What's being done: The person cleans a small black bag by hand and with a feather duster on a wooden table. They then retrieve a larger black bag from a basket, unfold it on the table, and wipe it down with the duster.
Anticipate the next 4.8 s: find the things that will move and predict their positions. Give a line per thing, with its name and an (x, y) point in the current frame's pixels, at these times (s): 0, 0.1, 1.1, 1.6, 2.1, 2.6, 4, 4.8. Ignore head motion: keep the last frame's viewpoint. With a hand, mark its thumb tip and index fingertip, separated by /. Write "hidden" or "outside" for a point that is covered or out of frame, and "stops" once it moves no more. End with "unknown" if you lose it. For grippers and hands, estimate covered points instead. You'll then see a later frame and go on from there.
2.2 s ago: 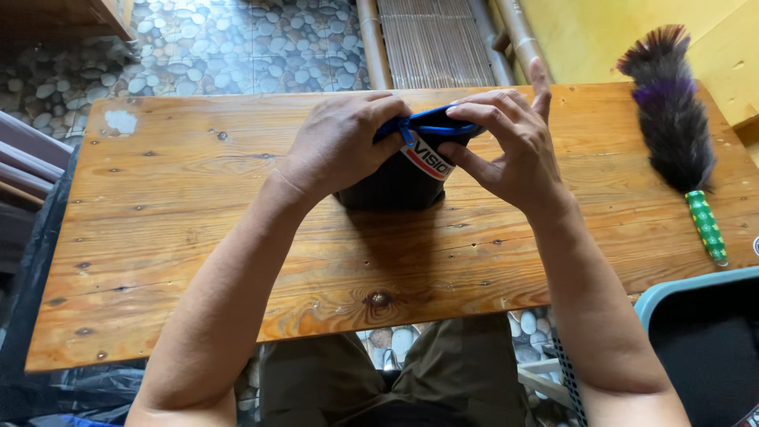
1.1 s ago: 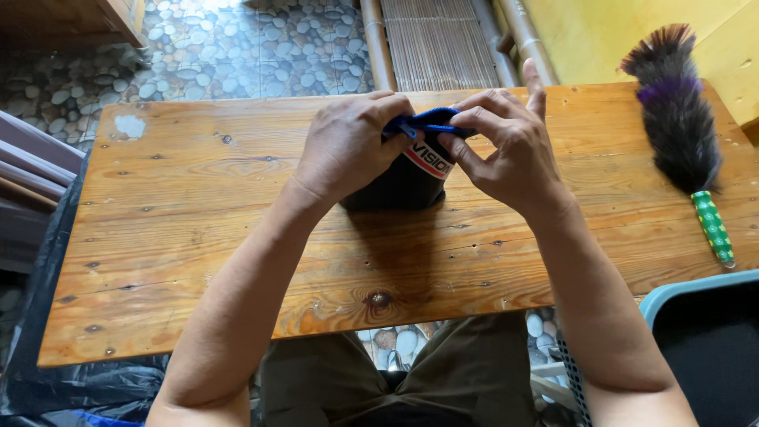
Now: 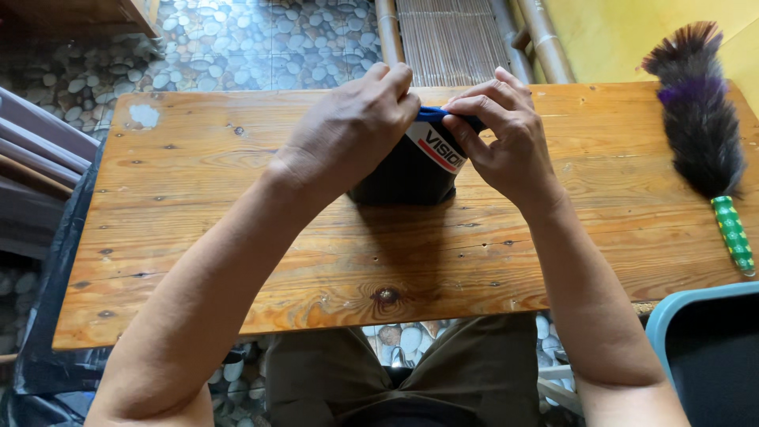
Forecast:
small black pouch with blue zipper: (407, 160) (408, 160) (407, 168) (413, 178) (415, 157) (406, 152) stops
left hand: (388, 110)/(401, 112) (390, 111)/(403, 109) (420, 104)/(435, 107) (453, 160)/(476, 103) (449, 102)/(422, 36) (400, 127)/(375, 112) (371, 107)/(360, 116) (360, 108)/(359, 113)
right hand: (446, 118)/(445, 114) (446, 119)/(447, 116) (444, 124)/(448, 109) (442, 133)/(468, 83) (449, 119)/(456, 95) (468, 100)/(463, 94) (448, 131)/(447, 132) (456, 129)/(456, 134)

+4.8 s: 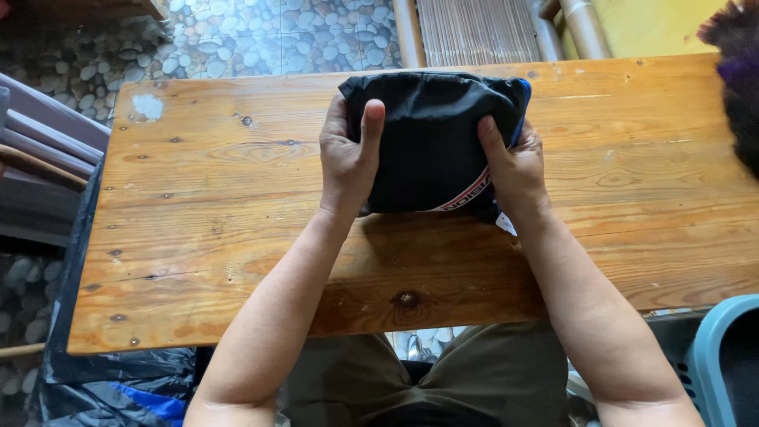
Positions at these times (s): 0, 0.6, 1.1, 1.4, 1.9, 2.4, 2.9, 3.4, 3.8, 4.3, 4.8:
small black pouch with blue zipper: (432, 142) (433, 142) (436, 144) (437, 141) (443, 155) (427, 158) (425, 158) (426, 161) (420, 165) (429, 149) (465, 159)
left hand: (377, 97)/(375, 102) (408, 98)/(388, 104) (404, 102)/(385, 105) (400, 97)/(384, 106) (418, 127)/(385, 141) (439, 155)/(404, 114) (443, 165)/(405, 113) (439, 160)/(403, 110) (409, 138)/(364, 109) (414, 147)/(375, 100) (444, 163)/(433, 132)
right hand: (484, 117)/(484, 122) (475, 110)/(478, 120) (507, 91)/(490, 115) (517, 92)/(495, 118) (485, 103)/(545, 51) (429, 158)/(437, 118) (427, 160)/(437, 119) (429, 159)/(437, 120) (425, 159)/(439, 121) (436, 159)/(459, 109) (407, 84)/(449, 103)

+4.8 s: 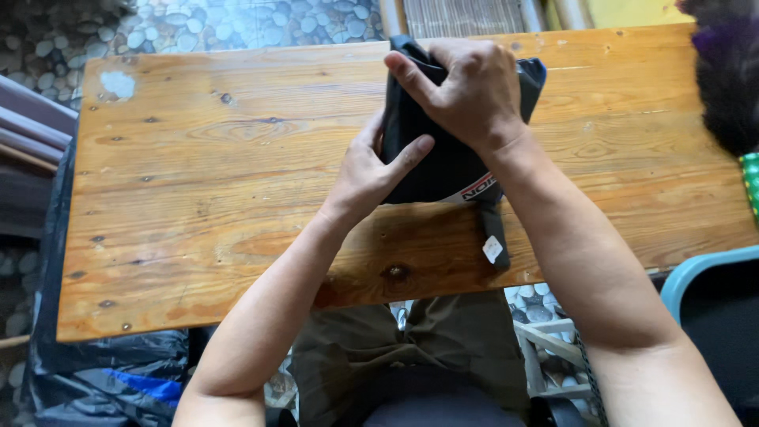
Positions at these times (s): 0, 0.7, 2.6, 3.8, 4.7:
small black pouch with blue zipper: (448, 136) (427, 129) (442, 125) (449, 120) (449, 120)
feather duster with green handle: (732, 97) (744, 85) hidden (697, 85) (583, 113)
left hand: (428, 141)/(417, 109) (420, 136)/(355, 95) (423, 89)/(376, 85) (433, 167)/(412, 93) (438, 145)/(382, 86)
right hand: (389, 61)/(431, 80) (716, 147)/outside unknown

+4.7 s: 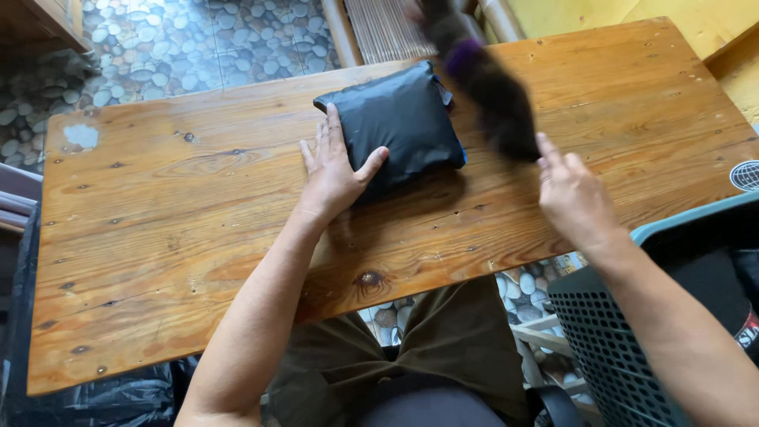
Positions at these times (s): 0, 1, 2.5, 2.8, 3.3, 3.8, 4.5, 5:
small black pouch with blue zipper: (394, 128) (323, 139) (382, 144) (383, 140) (385, 145) (415, 122) (411, 136) (406, 137)
feather duster with green handle: (498, 104) (599, 89) stops
left hand: (387, 151)/(330, 106) (408, 186)/(393, 117) (403, 146)/(404, 105) (346, 110)/(341, 74) (347, 92)/(344, 105) (384, 89)/(371, 93) (364, 89)/(367, 107) (345, 87)/(358, 107)
right hand: (541, 169)/(540, 136) (424, 137)/(412, 124) (410, 144)/(408, 107) (436, 104)/(436, 80) (437, 100)/(448, 58) (452, 67)/(462, 87) (458, 70)/(447, 94) (453, 77)/(449, 103)

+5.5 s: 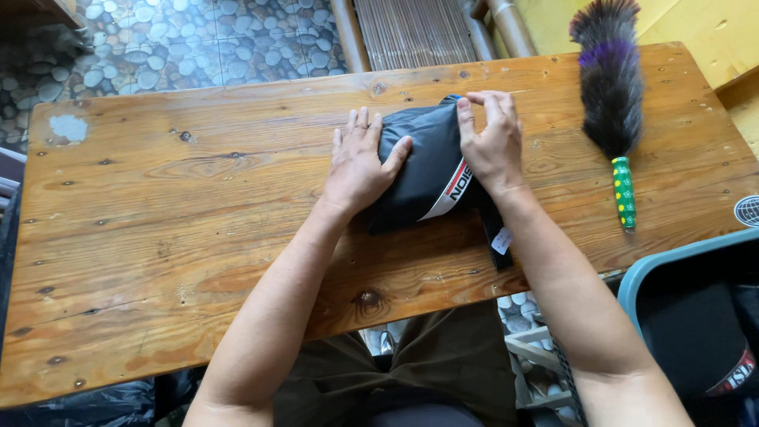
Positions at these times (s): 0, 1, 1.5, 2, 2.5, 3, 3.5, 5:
small black pouch with blue zipper: (422, 164) (423, 163) (422, 163) (424, 159) (466, 120) (428, 136) (423, 135) (411, 129)
feather duster with green handle: (612, 107) (536, 163) (584, 118) (595, 106) (595, 106) (600, 106) (438, 145) (632, 116)
left hand: (411, 141)/(379, 120) (365, 126)/(367, 120) (380, 128)/(343, 112) (388, 134)/(359, 145) (407, 164)/(406, 113) (425, 199)/(400, 163) (380, 154)/(349, 135) (377, 157)/(352, 118)
right hand: (469, 100)/(474, 97) (553, 264)/(555, 216) (610, 189)/(617, 158) (533, 138)/(548, 111) (479, 145)/(516, 96) (597, 157)/(636, 136) (536, 177)/(519, 142) (473, 173)/(461, 122)

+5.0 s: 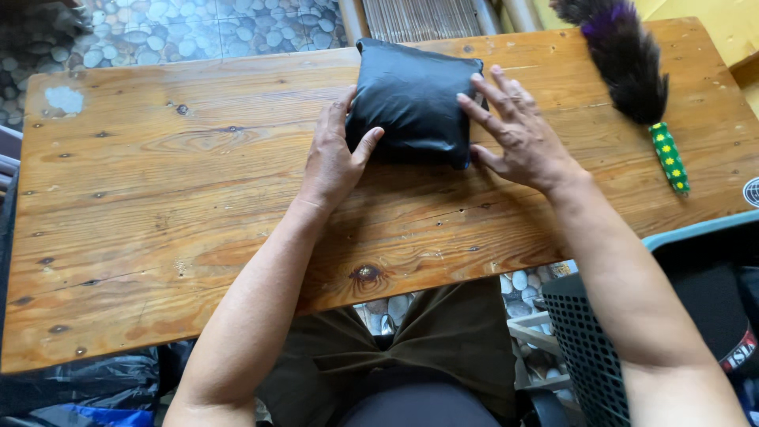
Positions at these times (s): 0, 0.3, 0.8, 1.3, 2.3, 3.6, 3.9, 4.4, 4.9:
small black pouch with blue zipper: (414, 103) (418, 103) (462, 181) outside outside hidden hidden hidden hidden
left hand: (379, 132)/(354, 91) (381, 129)/(348, 75) (415, 138)/(415, 142) (721, 338)/(685, 296) outside (238, 233)/(211, 220) (236, 234)/(205, 218) (22, 341)/(43, 318) (125, 383)/(159, 377)
right hand: (476, 151)/(465, 96) (468, 141)/(472, 100) (553, 150)/(526, 150) outside outside (313, 236)/(302, 193) (319, 246)/(305, 206) (222, 327)/(197, 303) outside/(69, 420)

